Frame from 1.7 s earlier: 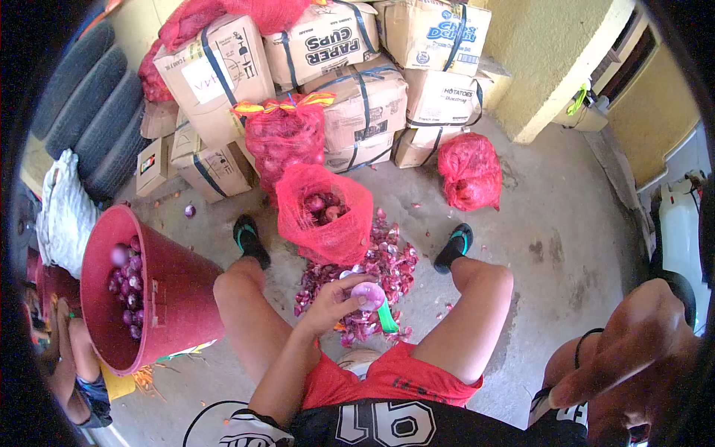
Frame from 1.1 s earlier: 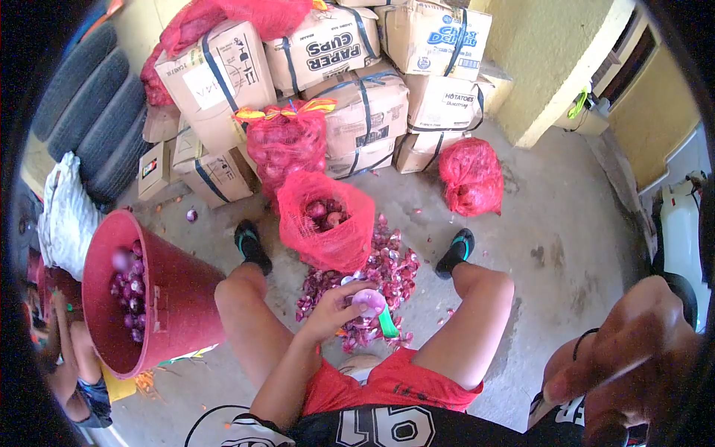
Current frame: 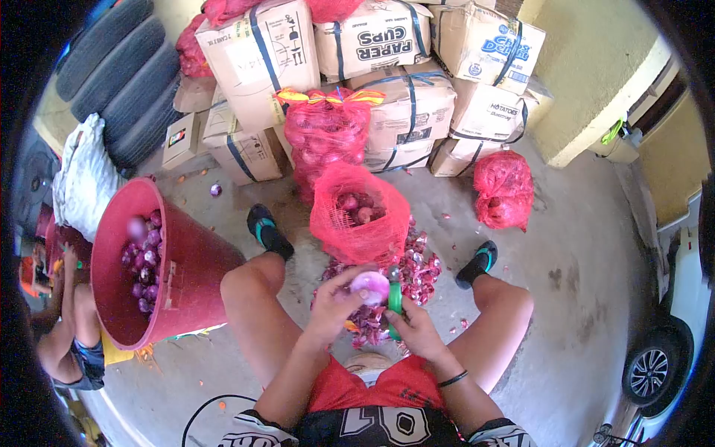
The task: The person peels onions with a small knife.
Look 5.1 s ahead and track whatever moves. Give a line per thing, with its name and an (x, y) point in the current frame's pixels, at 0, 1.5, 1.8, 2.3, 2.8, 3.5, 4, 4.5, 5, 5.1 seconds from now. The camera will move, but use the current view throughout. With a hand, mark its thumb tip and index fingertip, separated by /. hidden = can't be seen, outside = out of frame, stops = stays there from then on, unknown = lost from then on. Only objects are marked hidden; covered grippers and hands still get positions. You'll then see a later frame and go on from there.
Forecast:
small green-handled knife: (394, 302) (439, 278) (438, 273) (431, 277) (430, 285) (406, 295) (407, 291) (409, 288) (417, 291) (415, 291)
small red onion: hidden hidden hidden (362, 204) (397, 269) (389, 265) (388, 269) (389, 278) (396, 269) (393, 270)
left hand: (363, 290)/(368, 270) (364, 218)/(365, 216) (373, 212)/(373, 208) (363, 219)/(361, 193) (395, 284)/(391, 252) (388, 286)/(381, 249) (390, 286)/(381, 255) (386, 283)/(380, 269) (392, 280)/(392, 257) (394, 279)/(392, 255)
right hand: (387, 315)/(387, 303) (441, 268)/(437, 261) (437, 268)/(439, 255) (430, 276)/(429, 259) (427, 289)/(430, 265) (403, 302)/(414, 268) (403, 298)/(411, 267) (404, 296)/(408, 271) (417, 292)/(413, 271) (414, 295)/(410, 273)

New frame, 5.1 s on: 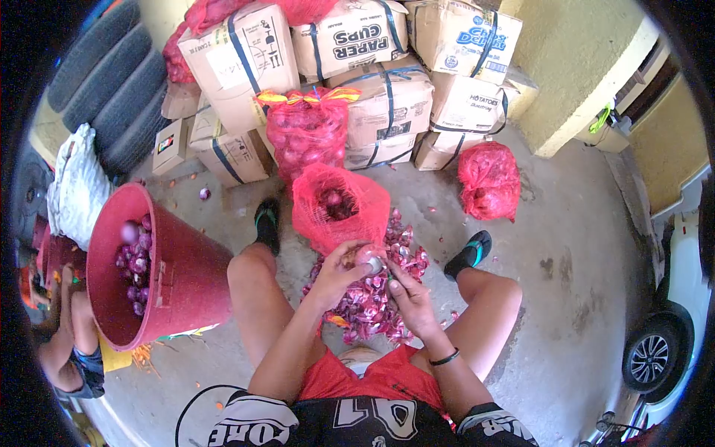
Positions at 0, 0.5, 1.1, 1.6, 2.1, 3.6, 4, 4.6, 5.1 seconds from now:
small green-handled knife: (392, 279) (403, 291) (390, 278) (385, 276) (395, 290) (390, 285) (389, 283) (408, 290) (425, 281)
left hand: (370, 268)/(368, 245) (371, 284)/(371, 256) (367, 270)/(356, 244) (372, 272)/(358, 246) (363, 267)/(361, 242) (366, 274)/(361, 252) (368, 277)/(365, 255) stops
right hand: (391, 283)/(387, 262) (408, 275)/(398, 259) (389, 283)/(396, 255) (385, 284)/(387, 256) (394, 287)/(387, 265) (388, 293)/(392, 264) (387, 291)/(386, 269) (408, 274)/(404, 254) (432, 264)/(424, 249)

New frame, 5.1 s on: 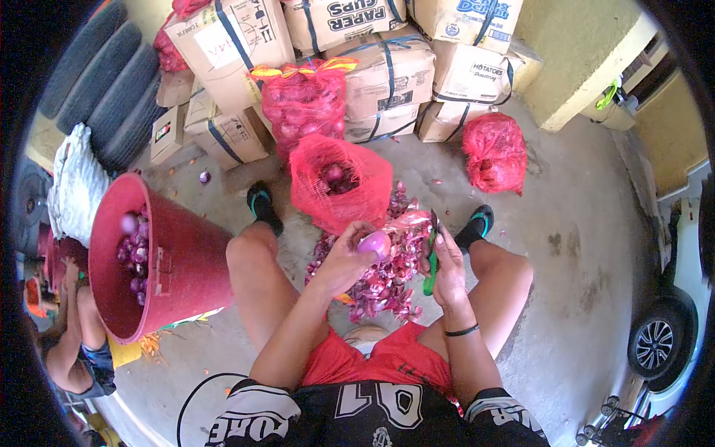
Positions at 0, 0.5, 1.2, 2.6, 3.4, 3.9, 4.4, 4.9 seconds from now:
small green-handled knife: (432, 254) (441, 251) (462, 243) (417, 248) (404, 253) (406, 245) (419, 233) (583, 327)
small red onion: (374, 245) (364, 235) (361, 242) (355, 238) hidden hidden hidden hidden
left hand: (373, 254)/(373, 224) (343, 224)/(362, 218) (352, 233)/(359, 223) (347, 245)/(343, 216) (351, 248)/(358, 221) (341, 181)/(343, 166) (349, 180)/(348, 165) (349, 210)/(343, 187)
right hand: (439, 235)/(430, 220) (450, 235)/(440, 217) (480, 229)/(468, 216) (415, 246)/(412, 226) (393, 257)/(397, 240) (398, 248)/(402, 240) (411, 234)/(413, 224) (622, 306)/(644, 256)

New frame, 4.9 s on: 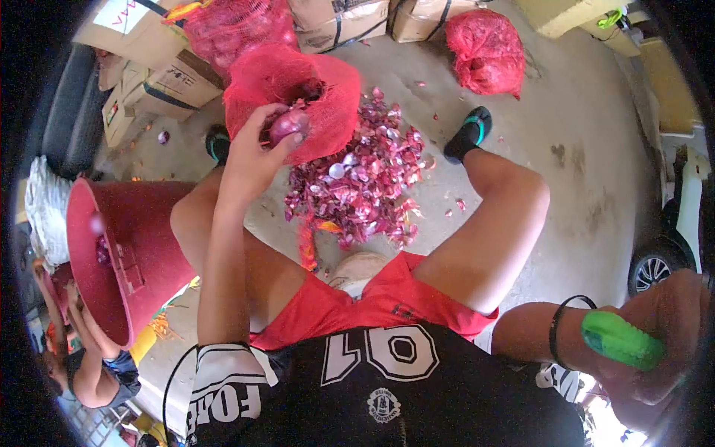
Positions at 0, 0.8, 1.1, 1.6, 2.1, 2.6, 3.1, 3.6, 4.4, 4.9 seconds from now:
small green-handled knife: (623, 340) (423, 195) (358, 191) (352, 193) (351, 188) (360, 187) (357, 192) (397, 193) (347, 199) (355, 190)
large red onion: (289, 127) (311, 160) (323, 164) (320, 177) (324, 176) (332, 186) (331, 192) (330, 197) (318, 176) (320, 177)
left hand: (295, 137)/(285, 109) (302, 168)/(303, 137) (325, 187)/(310, 143) (329, 202)/(310, 155) (333, 201)/(315, 155) (304, 177)/(332, 167) (320, 193)/(330, 173) (324, 225)/(330, 174) (322, 195)/(302, 163) (325, 196)/(307, 161)

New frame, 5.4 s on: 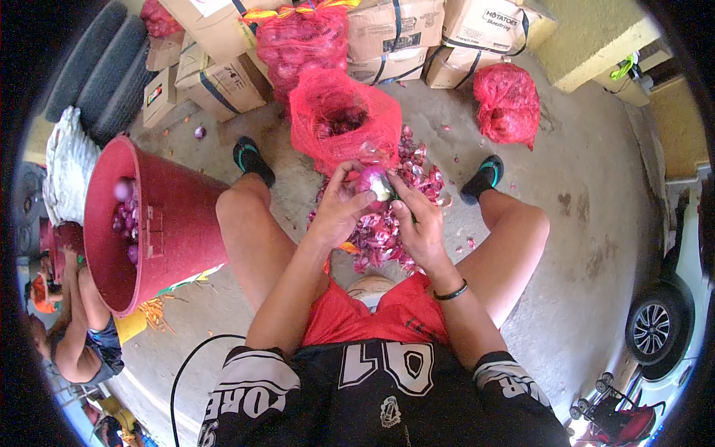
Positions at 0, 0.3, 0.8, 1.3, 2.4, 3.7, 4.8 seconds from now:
small green-handled knife: (397, 197) (417, 211) (423, 214) (443, 202) (403, 199) (427, 202) (419, 194)
large red onion: (373, 187) (373, 189) (361, 192) (362, 193) (368, 190) (389, 197) (371, 192)
left hand: (372, 196)/(363, 168) (367, 202)/(364, 166) (361, 196)/(357, 165) (355, 198)/(363, 170) (377, 200)/(364, 168) (390, 217)/(385, 176) (382, 205)/(374, 178)
right hand: (395, 203)/(396, 174) (416, 193)/(405, 173) (422, 192)/(409, 174) (441, 177)/(437, 161) (402, 204)/(399, 183) (417, 184)/(415, 188) (417, 203)/(425, 177)

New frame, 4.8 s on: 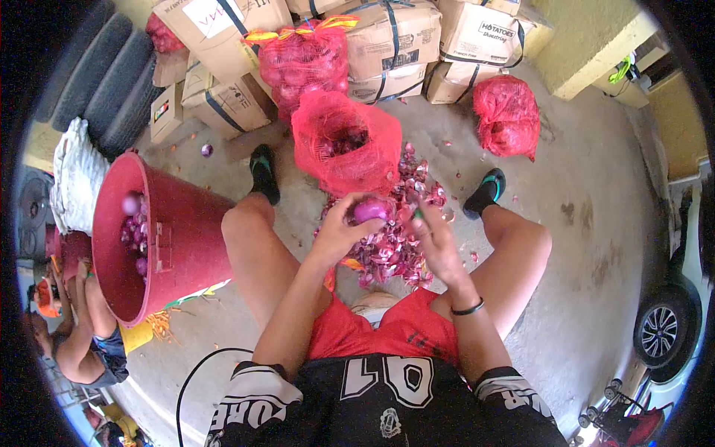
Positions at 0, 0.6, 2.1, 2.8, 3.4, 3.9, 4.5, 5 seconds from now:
small green-handled knife: (418, 212) (422, 215) (419, 215) (429, 231) (400, 231) (422, 229) (401, 226) (390, 227)
large red onion: (371, 211) (374, 210) (375, 203) (380, 227) (369, 211) (372, 226) (357, 199) (369, 205)
left hand: (381, 224)/(373, 198) (375, 218)/(369, 192) (372, 212)/(368, 187) (367, 240)/(376, 200) (363, 215)/(365, 193) (361, 238)/(371, 198) (349, 209)/(352, 183) (381, 230)/(365, 187)
right hand: (416, 222)/(423, 196) (420, 219)/(416, 198) (415, 216)/(414, 194) (434, 206)/(431, 186) (396, 239)/(394, 206) (420, 219)/(415, 199) (397, 234)/(407, 201) (385, 235)/(407, 190)

